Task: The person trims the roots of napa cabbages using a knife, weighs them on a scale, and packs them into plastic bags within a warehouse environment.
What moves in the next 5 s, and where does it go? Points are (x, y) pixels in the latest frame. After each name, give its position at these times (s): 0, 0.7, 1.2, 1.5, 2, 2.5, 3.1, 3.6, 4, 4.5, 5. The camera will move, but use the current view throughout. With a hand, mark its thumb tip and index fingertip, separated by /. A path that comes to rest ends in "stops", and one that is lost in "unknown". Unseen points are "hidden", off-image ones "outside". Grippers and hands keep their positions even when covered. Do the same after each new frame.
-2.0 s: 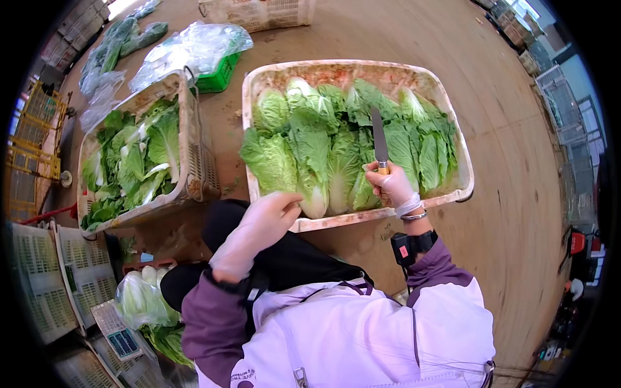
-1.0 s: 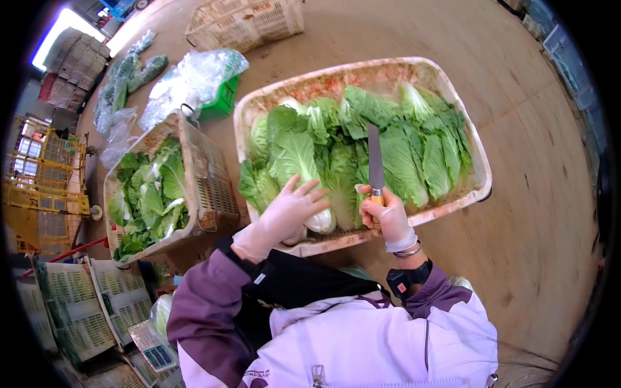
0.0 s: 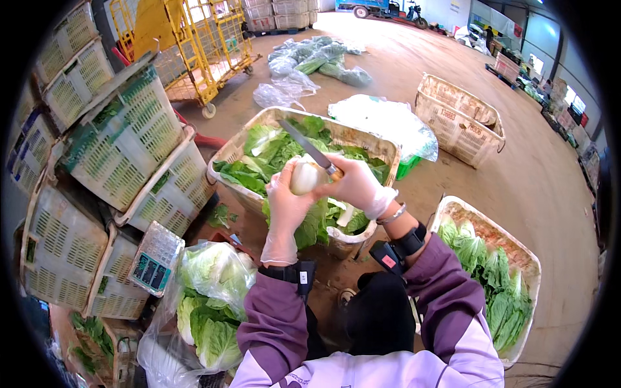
knife with wooden handle: (310, 150) (302, 143) (298, 169) (296, 145) (318, 183) (365, 183) (283, 222) (306, 225) (312, 221) (461, 252) (440, 292)
napa cabbage: (309, 196) (320, 223) (315, 222) (309, 227) (320, 220) (314, 208) (200, 347) (180, 320) (200, 316) (187, 325) (187, 325)
clear plastic bag of cabbages: (209, 303) (209, 303) (209, 303) (209, 303) (209, 303) (209, 303) (209, 303) (209, 303) (209, 303) (199, 322) (215, 306)
left hand: (322, 189)/(296, 160) (287, 191)/(314, 181) (324, 202)/(320, 180) (312, 206)/(318, 189) (335, 201)/(329, 185) (328, 206)/(319, 178) (174, 333)/(173, 312) (180, 337)/(169, 332) (182, 330)/(184, 336) (159, 360)/(152, 358) (159, 320)/(149, 318)
right hand: (318, 185)/(318, 157) (322, 180)/(319, 173) (336, 174)/(325, 167) (326, 148)/(321, 141) (344, 193)/(348, 187) (367, 194)/(374, 195) (295, 252)/(291, 239) (311, 253)/(309, 248) (316, 249)/(315, 243) (458, 269)/(463, 261) (441, 313)/(445, 305)

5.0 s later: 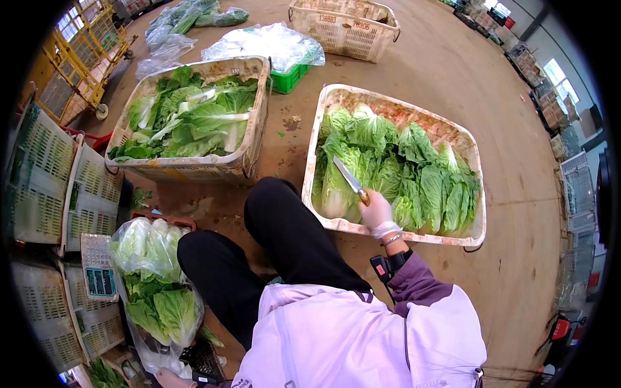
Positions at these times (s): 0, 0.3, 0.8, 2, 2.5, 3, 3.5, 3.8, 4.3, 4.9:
knife with wooden handle: (350, 180) (353, 188) (317, 195) hidden hidden hidden hidden hidden hidden hidden
napa cabbage: (146, 313) (146, 313) hidden (108, 314) hidden hidden hidden hidden hidden hidden
clear plastic bag of cabbages: (157, 283) (154, 279) (149, 271) (113, 304) (135, 312) (161, 287) (160, 298) (154, 279) (167, 276) (165, 286)
left hand: (127, 324)/(121, 328) (114, 336)/(113, 334) (95, 343)/(97, 335) (60, 346)/(61, 322) (103, 316)/(92, 305) (125, 275)/(130, 269) (103, 272)/(101, 272) (133, 314)/(132, 311) (159, 326)/(164, 327) (147, 329)/(154, 334)
right hand: (361, 202)/(363, 193) (367, 208)/(369, 197) (335, 219)/(338, 202) (52, 224)/(60, 241) (86, 284)/(75, 295) (122, 273)/(117, 282) (75, 266)/(77, 282) (108, 240)/(107, 207) (157, 232)/(163, 209) (153, 235)/(151, 215)

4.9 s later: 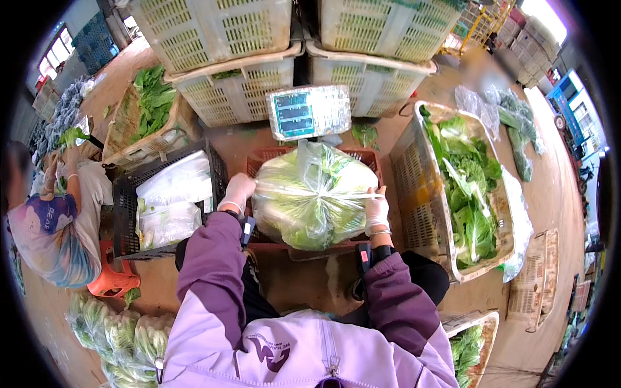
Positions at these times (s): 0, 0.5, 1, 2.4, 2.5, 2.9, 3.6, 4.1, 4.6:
clear plastic bag of cabbages: (314, 196) (332, 198) (325, 196) (333, 194) (329, 194) (313, 194) (333, 193) (328, 190) (333, 194)
left hand: (257, 172)/(249, 178) (321, 134)/(329, 131) (279, 145)/(285, 143) (288, 152)/(289, 150) (276, 156)/(277, 155) (271, 152)/(274, 156) (352, 182)/(349, 182) (356, 179)/(358, 174) (341, 178)/(337, 181)
right hand: (373, 186)/(390, 178) (350, 159)/(360, 132) (379, 165)/(393, 155) (359, 213)/(354, 221) (367, 211)/(364, 222) (368, 218)/(366, 230) (401, 187)/(382, 187) (406, 166)/(394, 165) (386, 197)/(386, 199)

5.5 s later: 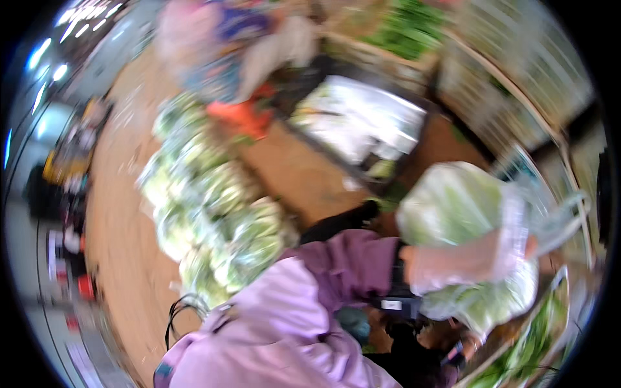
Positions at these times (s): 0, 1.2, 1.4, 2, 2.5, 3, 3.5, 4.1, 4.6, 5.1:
clear plastic bag of cabbages: (468, 242) (198, 295) (206, 288) (205, 290) (202, 290) (187, 296) (189, 295) (196, 292) (196, 292) hidden
left hand: (528, 254)/(515, 259) (162, 303)/(169, 308) (164, 292)/(171, 298) (180, 277)/(186, 281) (181, 276)/(185, 280) (193, 277)/(179, 265) (230, 282)/(218, 266) (374, 360)/(376, 351) (425, 310)/(423, 306) (461, 319)/(467, 317)
right hand: (491, 307)/(484, 298) (220, 287)/(230, 275) (219, 279)/(227, 271) (243, 269)/(244, 257) (248, 273)/(249, 262) (247, 284)/(244, 269) (246, 281)/(243, 268) (471, 272)/(465, 258) (424, 306)/(428, 299) (428, 334)/(430, 332)

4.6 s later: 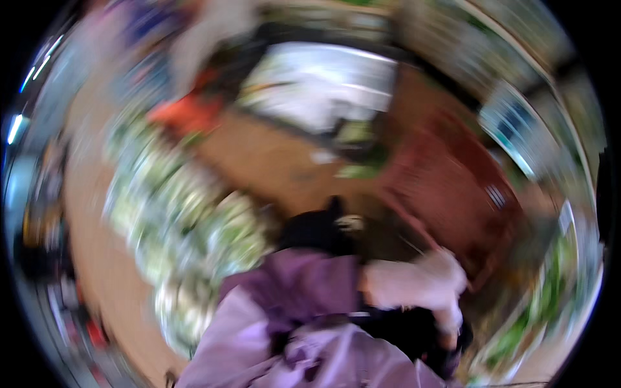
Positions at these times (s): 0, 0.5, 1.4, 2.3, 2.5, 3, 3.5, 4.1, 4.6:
empty translucent plastic bag: hidden hidden hidden (335, 73) (341, 74) (330, 30) (371, 74) (449, 216) (455, 160)
left hand: (442, 290)/(438, 286) (479, 289)/(484, 284) (315, 165)/(316, 162) (347, 103)/(347, 102) (340, 98)/(335, 95) (309, 11)/(311, 11) outside/(364, 3) (384, 252)/(435, 210) (405, 152)/(406, 151)
right hand: (436, 279)/(438, 271) (445, 308)/(446, 303) (431, 318)/(427, 325) (430, 300)/(428, 298) (431, 297)/(428, 295) (428, 308)/(430, 305) (418, 251)/(421, 233) (453, 233)/(464, 218) (463, 208)/(478, 179)

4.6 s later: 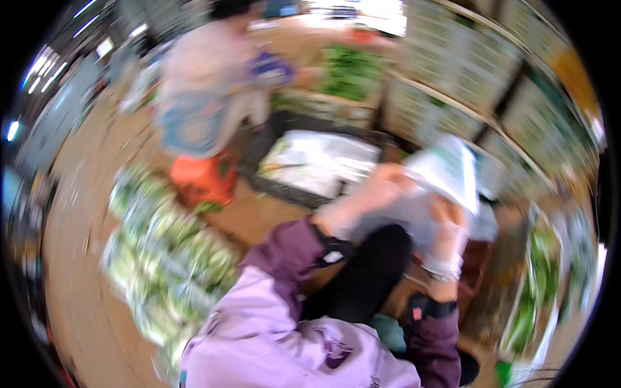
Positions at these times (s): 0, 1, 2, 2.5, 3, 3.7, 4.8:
empty translucent plastic bag: (439, 184) (401, 188) (507, 299) (477, 282) (471, 271) (472, 266) (480, 277)
empty translucent plastic bag: hidden hidden (350, 101) (332, 173) (332, 173) (332, 173) hidden
left hand: (416, 181)/(414, 184) (368, 169)/(366, 176) (335, 103)/(338, 100) (463, 207)/(458, 203) (499, 269)/(493, 257) (492, 271)/(493, 269) (471, 298)/(471, 288)
right hand: (449, 201)/(452, 188) (458, 189)/(448, 190) (550, 338)/(551, 327) (537, 270)/(531, 262) (501, 274)/(494, 266) (498, 282)/(493, 274) (499, 263)/(500, 257)

